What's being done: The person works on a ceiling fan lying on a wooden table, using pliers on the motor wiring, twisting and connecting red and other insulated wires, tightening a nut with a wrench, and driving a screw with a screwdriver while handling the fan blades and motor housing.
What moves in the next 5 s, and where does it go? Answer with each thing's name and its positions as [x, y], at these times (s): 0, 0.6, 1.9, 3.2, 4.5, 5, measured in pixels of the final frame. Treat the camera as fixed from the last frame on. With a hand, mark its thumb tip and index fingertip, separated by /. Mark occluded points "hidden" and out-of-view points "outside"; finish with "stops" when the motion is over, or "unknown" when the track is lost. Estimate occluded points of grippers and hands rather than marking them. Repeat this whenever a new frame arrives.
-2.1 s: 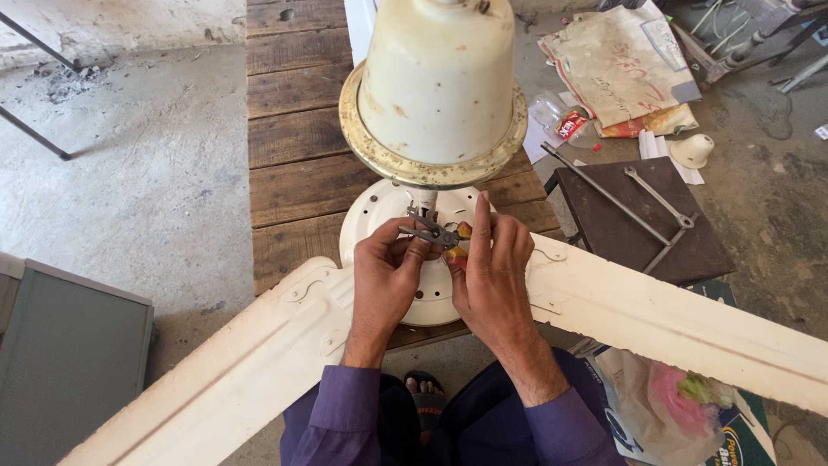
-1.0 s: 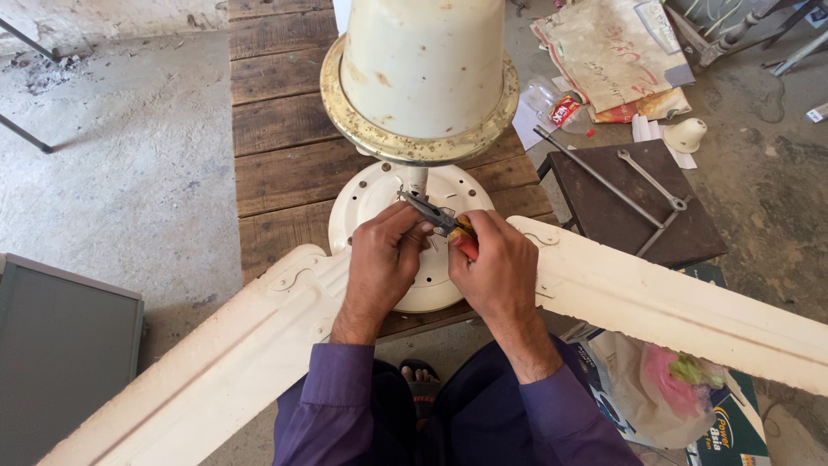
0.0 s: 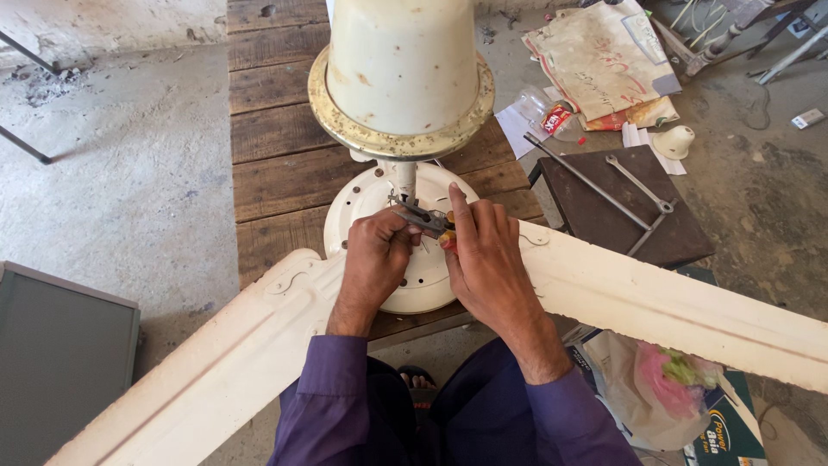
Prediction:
long-nose pliers with red and yellow handles: [441, 227] [443, 228] [468, 222] [464, 220] [445, 228] [438, 228]
left hand: [405, 226]/[420, 231] [452, 254]/[414, 242] [407, 216]/[412, 208] [405, 215]/[412, 200] [410, 218]/[418, 216] [415, 220]/[420, 228]
right hand: [450, 250]/[455, 188] [434, 242]/[450, 225] [459, 242]/[447, 226] [473, 235]/[468, 187] [453, 247]/[454, 191] [451, 241]/[445, 185]

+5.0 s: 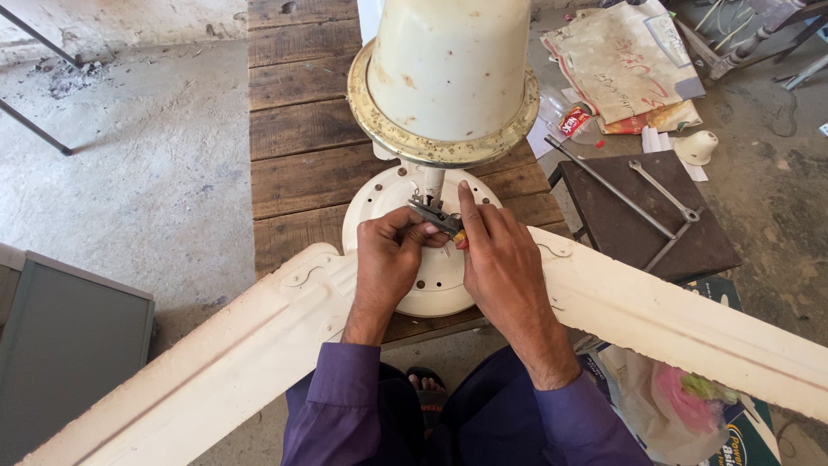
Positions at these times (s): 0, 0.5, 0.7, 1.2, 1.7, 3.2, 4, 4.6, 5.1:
long-nose pliers with red and yellow handles: [457, 230] [460, 232] [466, 229] [464, 227] [468, 224] [545, 198] [527, 198] [511, 198] [511, 198]
left hand: [433, 221]/[438, 229] [438, 223]/[444, 227] [468, 243]/[443, 230] [477, 237]/[426, 244] [480, 235]/[426, 245] [448, 221]/[439, 206] [436, 224]/[440, 214] [442, 227]/[445, 219] [438, 229]/[446, 225]
right hand: [469, 244]/[466, 187] [465, 244]/[464, 207] [459, 241]/[467, 214] [455, 243]/[445, 224] [454, 254]/[443, 220] [538, 222]/[532, 210] [492, 204]/[492, 194] [464, 235]/[464, 226] [468, 241]/[469, 223]

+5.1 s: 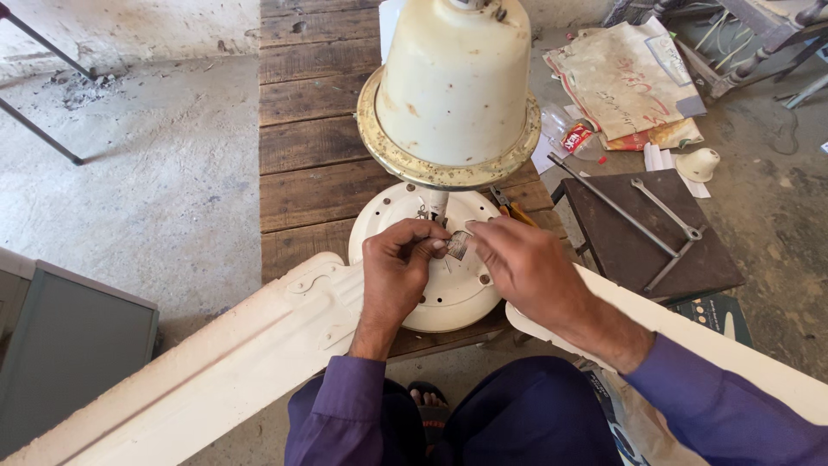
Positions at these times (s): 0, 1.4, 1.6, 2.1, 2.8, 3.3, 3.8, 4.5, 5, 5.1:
left hand: [437, 241]/[446, 237] [437, 238]/[445, 234] [438, 238]/[446, 234] [439, 238]/[449, 235] [441, 238]/[448, 235] [429, 237]/[429, 214] [425, 249]/[421, 208] [398, 222]/[412, 239] [432, 237]/[440, 252] [429, 241]/[440, 253]
right hand: [467, 253]/[468, 235] [451, 250]/[444, 261] [453, 259]/[459, 247] [460, 248]/[460, 262] [458, 250]/[464, 248] [483, 217]/[481, 247] [432, 254]/[424, 230] [430, 253]/[442, 227] [440, 252]/[457, 220] [439, 255]/[464, 216]

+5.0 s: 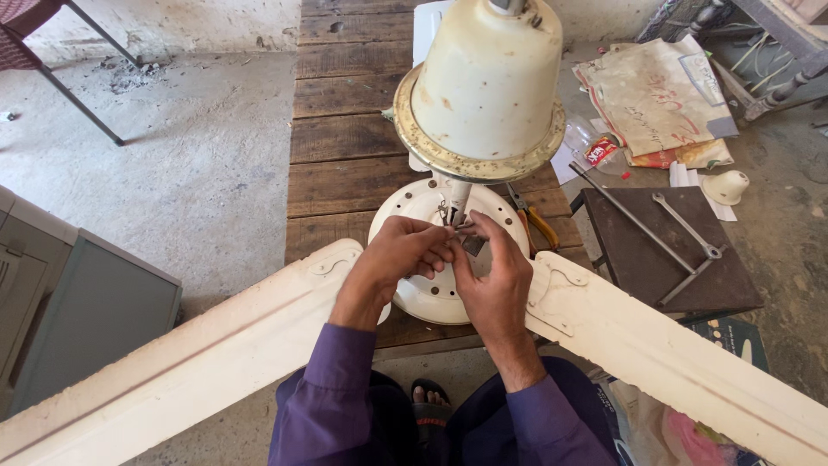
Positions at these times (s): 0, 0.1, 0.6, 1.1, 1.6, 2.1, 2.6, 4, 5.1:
left hand: [447, 229]/[454, 244] [444, 232]/[454, 244] [453, 223]/[454, 235] [454, 222]/[455, 237] [453, 222]/[453, 239] [453, 224]/[453, 238] [451, 221]/[452, 238] [453, 221]/[453, 238] [549, 260]/[543, 217]
right hand: [454, 243]/[473, 213] [453, 245]/[480, 209] [461, 243]/[463, 234] [473, 230]/[460, 260] [457, 239]/[459, 230] [460, 233]/[452, 262] [456, 241]/[458, 228] [456, 238]/[461, 227] [554, 209]/[553, 213]

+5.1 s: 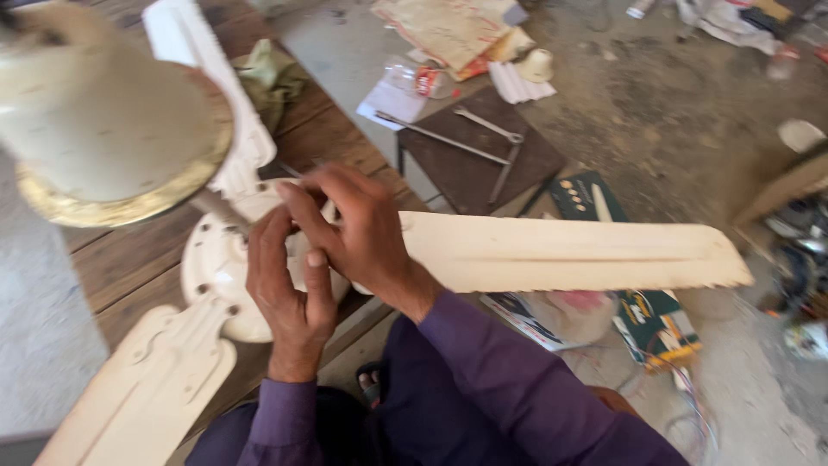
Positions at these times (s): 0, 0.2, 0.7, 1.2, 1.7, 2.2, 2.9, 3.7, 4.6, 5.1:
bunch of red, blue and black wires: [686, 401] [686, 401] [686, 401] [686, 401] [686, 401] [677, 331] [785, 281] outside outside [736, 289]
left hand: [317, 243]/[295, 204] [415, 229]/[382, 179] [640, 303]/[644, 195] [692, 371]/[766, 311] [649, 355]/[708, 305] [650, 339]/[691, 294] [639, 342]/[656, 307] outside/[813, 280] [799, 222]/[785, 225] [596, 228]/[606, 271]
right hand: [290, 196]/[302, 196] [336, 121]/[351, 111] [679, 259]/[743, 194] [662, 349]/[718, 312] [595, 363]/[606, 335] [571, 350]/[575, 337] [637, 326]/[637, 322] outside outside outside

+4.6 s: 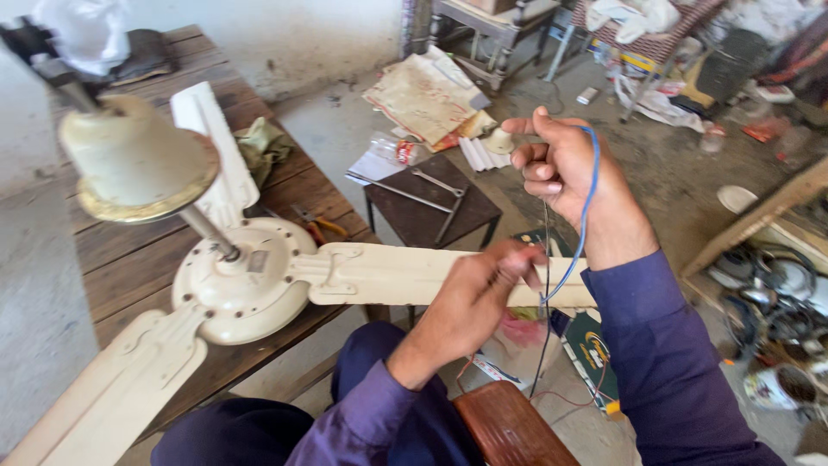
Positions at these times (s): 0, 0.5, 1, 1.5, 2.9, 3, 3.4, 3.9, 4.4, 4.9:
bunch of red, blue and black wires: [556, 265] [451, 266] [403, 265] [406, 268] [407, 244] [407, 241] [376, 245] [331, 264] [290, 270] [294, 259]
left hand: [526, 254]/[542, 259] [447, 260]/[463, 291] [361, 192]/[376, 224] [400, 196]/[397, 225] [385, 208]/[410, 198] [389, 205]/[415, 200] [350, 201]/[372, 192] [305, 232]/[321, 228] [258, 236]/[272, 235] [264, 234]/[281, 244]
right hand: [541, 109]/[511, 129] [461, 107]/[450, 109] [493, 239]/[491, 253] [515, 288]/[522, 278] [457, 247]/[441, 245] [439, 252]/[424, 250] [395, 254]/[391, 279] [355, 273]/[366, 299] [300, 279]/[312, 282] [312, 253]/[317, 274]

